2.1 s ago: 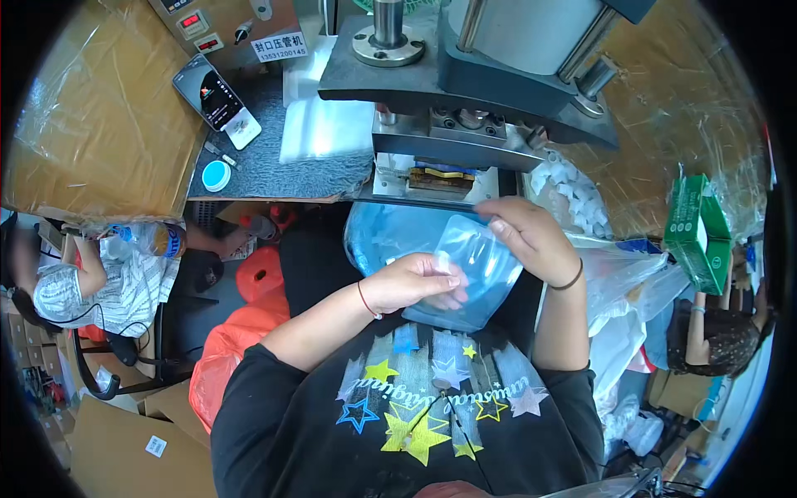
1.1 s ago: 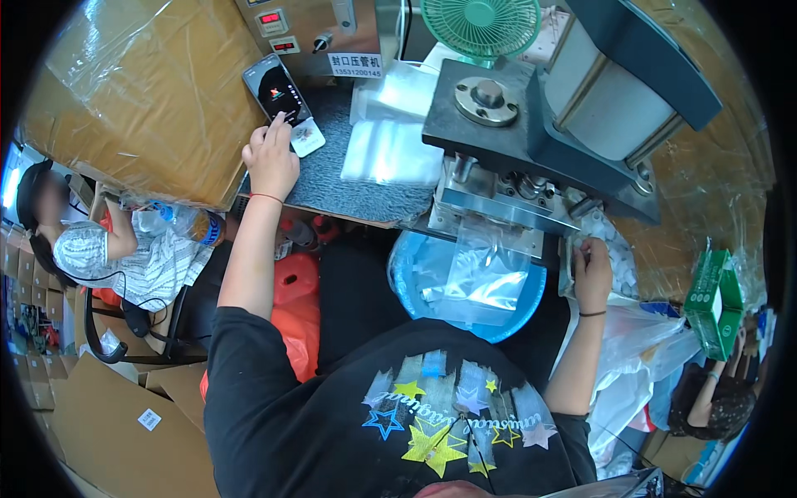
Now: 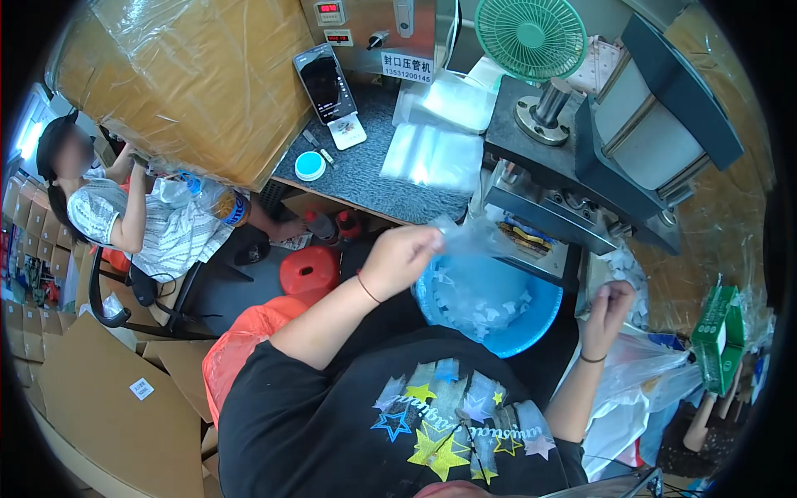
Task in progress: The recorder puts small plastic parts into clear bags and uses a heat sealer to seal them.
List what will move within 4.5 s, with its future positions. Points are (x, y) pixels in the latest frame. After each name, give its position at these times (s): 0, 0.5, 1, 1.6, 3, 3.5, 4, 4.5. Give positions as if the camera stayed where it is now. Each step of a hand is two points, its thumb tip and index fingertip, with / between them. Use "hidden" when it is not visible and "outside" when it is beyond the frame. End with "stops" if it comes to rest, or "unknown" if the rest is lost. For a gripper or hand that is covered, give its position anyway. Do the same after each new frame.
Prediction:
clear plastic pouch: (471, 244) (515, 308) (501, 301) (513, 288) hidden hidden hidden hidden
clear plastic pouch: hidden hidden hidden (438, 158) (505, 298) (520, 322) (507, 291) (507, 291)
clear plastic pouch: hidden hidden hidden hidden hidden hidden (436, 160) (460, 227)
white plastic spout: (605, 293) (558, 294) (529, 250) hidden hidden hidden hidden hidden
white plastic spout: hidden hidden hidden hidden (581, 288) (547, 280) hidden hidden
left hand: (436, 244)/(438, 246) (504, 320)/(501, 324) (497, 306)/(502, 307) (407, 159)/(390, 131) (484, 296)/(481, 295) (504, 332)/(511, 334) (461, 201)/(455, 192) (428, 243)/(430, 240)
right hand: (601, 286)/(605, 283) (559, 296)/(563, 289) (600, 276)/(605, 259) (603, 278)/(606, 274) (579, 286)/(580, 280) (601, 269)/(608, 251) (602, 276)/(606, 270) (587, 286)/(588, 282)

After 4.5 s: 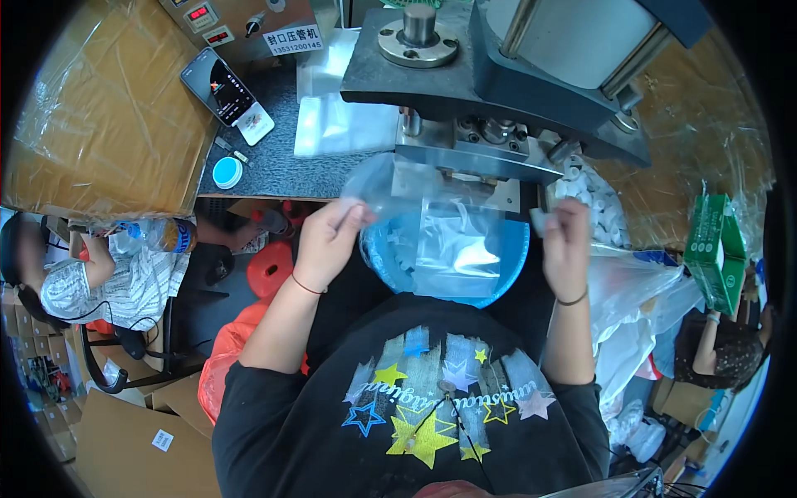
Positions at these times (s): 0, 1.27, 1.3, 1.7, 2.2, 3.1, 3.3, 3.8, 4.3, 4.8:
clear plastic pouch: (390, 187) (465, 243) (463, 239) (456, 241) (456, 241) hidden hidden hidden hidden hidden
clear plastic pouch: hidden hidden hidden (344, 123) (396, 188) (461, 239) (455, 242) (460, 233) hidden hidden
clear plastic pouch: hidden hidden hidden hidden hidden hidden (342, 124) (350, 181) (457, 254) (461, 237)
white plastic spout: (539, 222) (473, 183) (470, 178) hidden hidden hidden hidden hidden hidden hidden
white plastic spout: hidden hidden hidden hidden (579, 208) (472, 178) hidden hidden hidden hidden
white plastic spout: hidden hidden hidden hidden hidden hidden hidden (584, 203) (477, 212) (472, 179)
left hand: (361, 213)/(364, 208) (456, 264)/(464, 260) (453, 255)/(461, 249) (409, 190)/(400, 172) (358, 206)/(366, 210) (452, 239)/(462, 232) (451, 225)/(454, 219) (363, 198)/(363, 185) (447, 261)/(448, 270) (453, 244)/(464, 233)
right hand: (551, 216)/(550, 211) (565, 207)/(564, 184) (564, 208)/(563, 185) (561, 204)/(560, 185) (580, 214)/(576, 203) (565, 203)/(564, 191) (562, 203)/(564, 191) (583, 207)/(585, 200) (486, 217)/(491, 209) (566, 209)/(567, 194)

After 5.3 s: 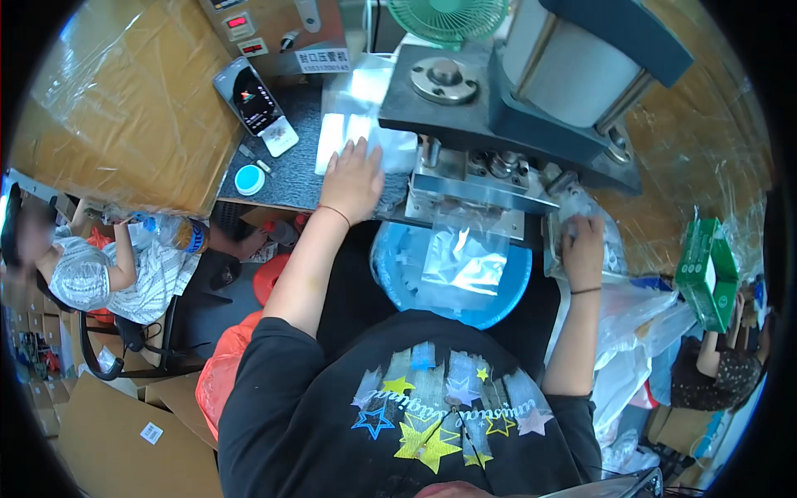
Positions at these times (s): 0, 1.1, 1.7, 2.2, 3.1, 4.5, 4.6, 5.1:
clear plastic pouch: (367, 143) (497, 288) (473, 278) (467, 263) hidden hidden hidden hidden
clear plastic pouch: hidden hidden (371, 147) (372, 145) (488, 282) (465, 263) (465, 263) hidden
clear plastic pouch: hidden hidden hidden hidden hidden (406, 220) (434, 232) (485, 285)
white plastic spout: hidden (531, 248) (494, 225) hidden hidden hidden hidden hidden
white plastic spout: hidden hidden hidden hidden hidden (581, 242) (527, 253) (521, 252)
left hand: (380, 175)/(375, 146) (474, 291)/(475, 298) (467, 288)/(474, 284) (387, 162)/(379, 131) (470, 292)/(470, 299) (378, 231)/(376, 222) (394, 236)/(397, 236) (473, 298)/(473, 305)
right hand: (571, 235)/(576, 220) (535, 246)/(532, 250) (570, 243)/(578, 235) (575, 260)/(571, 248) (525, 246)/(526, 237) (572, 247)/(580, 237) (529, 255)/(534, 246) (526, 251)/(526, 242)

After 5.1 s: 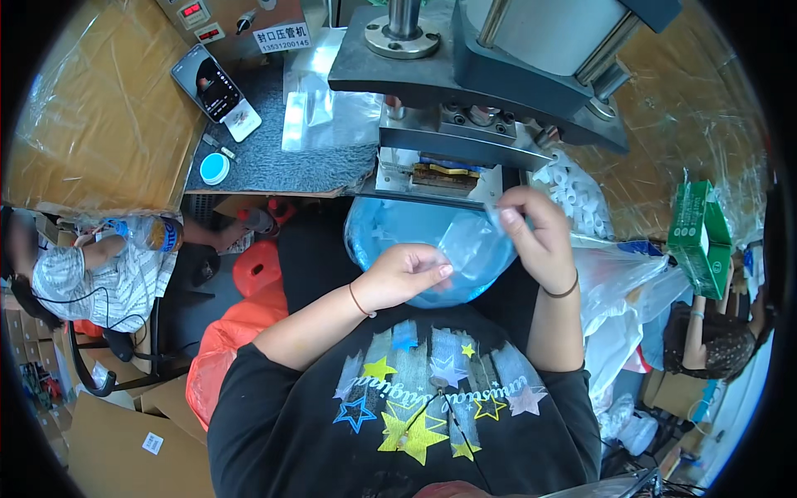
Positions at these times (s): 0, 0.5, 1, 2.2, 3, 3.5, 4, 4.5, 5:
clear plastic pouch: (463, 255) (459, 265) (447, 234) hidden hidden hidden hidden hidden hidden
clear plastic pouch: hidden hidden (331, 116) (461, 266) (440, 228) (441, 232) (447, 228) (434, 211) hidden
white plastic spout: (496, 218) (477, 208) hidden hidden hidden hidden hidden hidden hidden
white plastic spout: hidden hidden hidden (487, 217) (469, 213) (455, 183) hidden hidden hidden
blue plastic basin: (431, 247) (431, 247) (431, 247) (431, 247) (431, 247) (431, 247) (431, 247) (431, 247) (415, 229)
left hand: (450, 271)/(451, 277) (450, 273)/(459, 276) (355, 141)/(340, 130) (449, 285)/(458, 279) (422, 239)/(425, 231) (424, 234)/(436, 236) (431, 213)/(438, 217) (409, 211)/(415, 212) (342, 218)/(325, 199)
right hand: (502, 216)/(501, 207) (537, 193)/(537, 178) (546, 203)/(552, 192) (526, 197)/(522, 193) (546, 193)/(553, 177) (541, 190)/(547, 183) (543, 193)/(552, 183) (559, 281)/(566, 283) (551, 314)/(554, 313)

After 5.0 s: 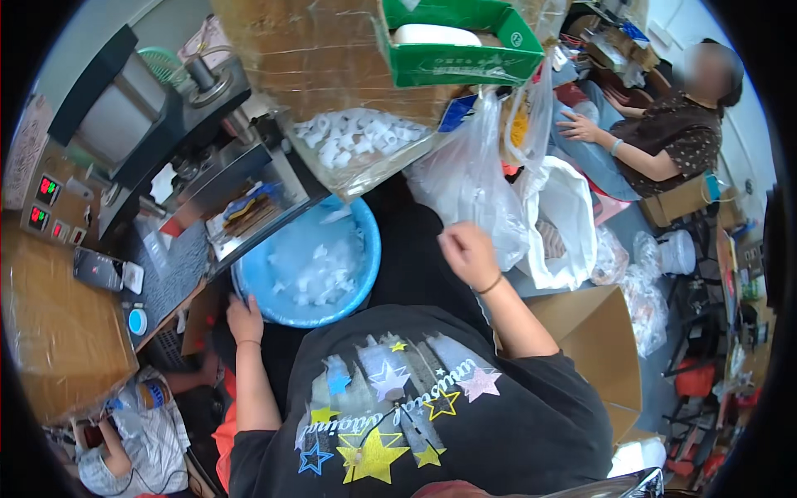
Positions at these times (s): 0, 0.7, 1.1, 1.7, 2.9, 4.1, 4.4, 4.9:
large clear plastic liner bag: (306, 264) (316, 261) (300, 266) (317, 268) (315, 271) (325, 261) (330, 258) (336, 267)
left hand: (245, 295)/(224, 290) (370, 295)/(369, 294) (354, 290)/(336, 260) (324, 278)/(336, 274) (347, 277)/(344, 276) (345, 274)/(344, 272) (351, 295)/(351, 292) (145, 282)/(128, 282)
right hand: (444, 240)/(448, 236) (377, 214)/(369, 219) (344, 307)/(344, 306) (327, 281)/(325, 272) (337, 274)/(341, 273) (355, 264)/(354, 267) (357, 258)/(361, 257) (355, 279)/(358, 272)

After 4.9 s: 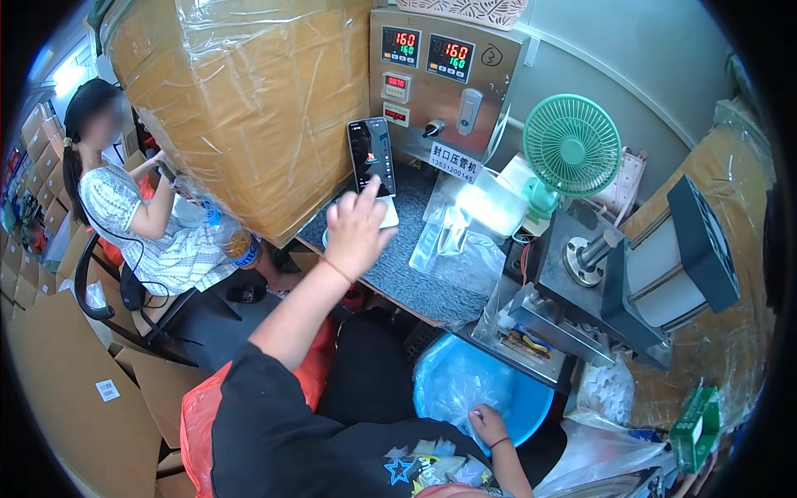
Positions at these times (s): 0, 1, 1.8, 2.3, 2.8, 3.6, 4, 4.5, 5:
large clear plastic liner bag: (466, 390) (487, 421) outside hidden hidden hidden hidden hidden hidden
large clear plastic liner bag: hidden hidden (445, 373) (456, 382) (479, 398) (476, 386) (471, 399) (468, 382) (468, 382)
blue plastic basin: (483, 391) (467, 383) (477, 401) (477, 401) (477, 401) (477, 401) (477, 401) (461, 376) (474, 385)
left hand: (393, 236)/(384, 214) (411, 348)/(416, 351) (417, 347)/(419, 344) (434, 408)/(438, 396) (422, 335)/(421, 325) (436, 340)/(434, 330) (395, 409)/(402, 381) (400, 342)/(402, 332) (397, 351)/(403, 344)
right hand: (469, 415)/(474, 413) (507, 449)/(507, 433) unknown

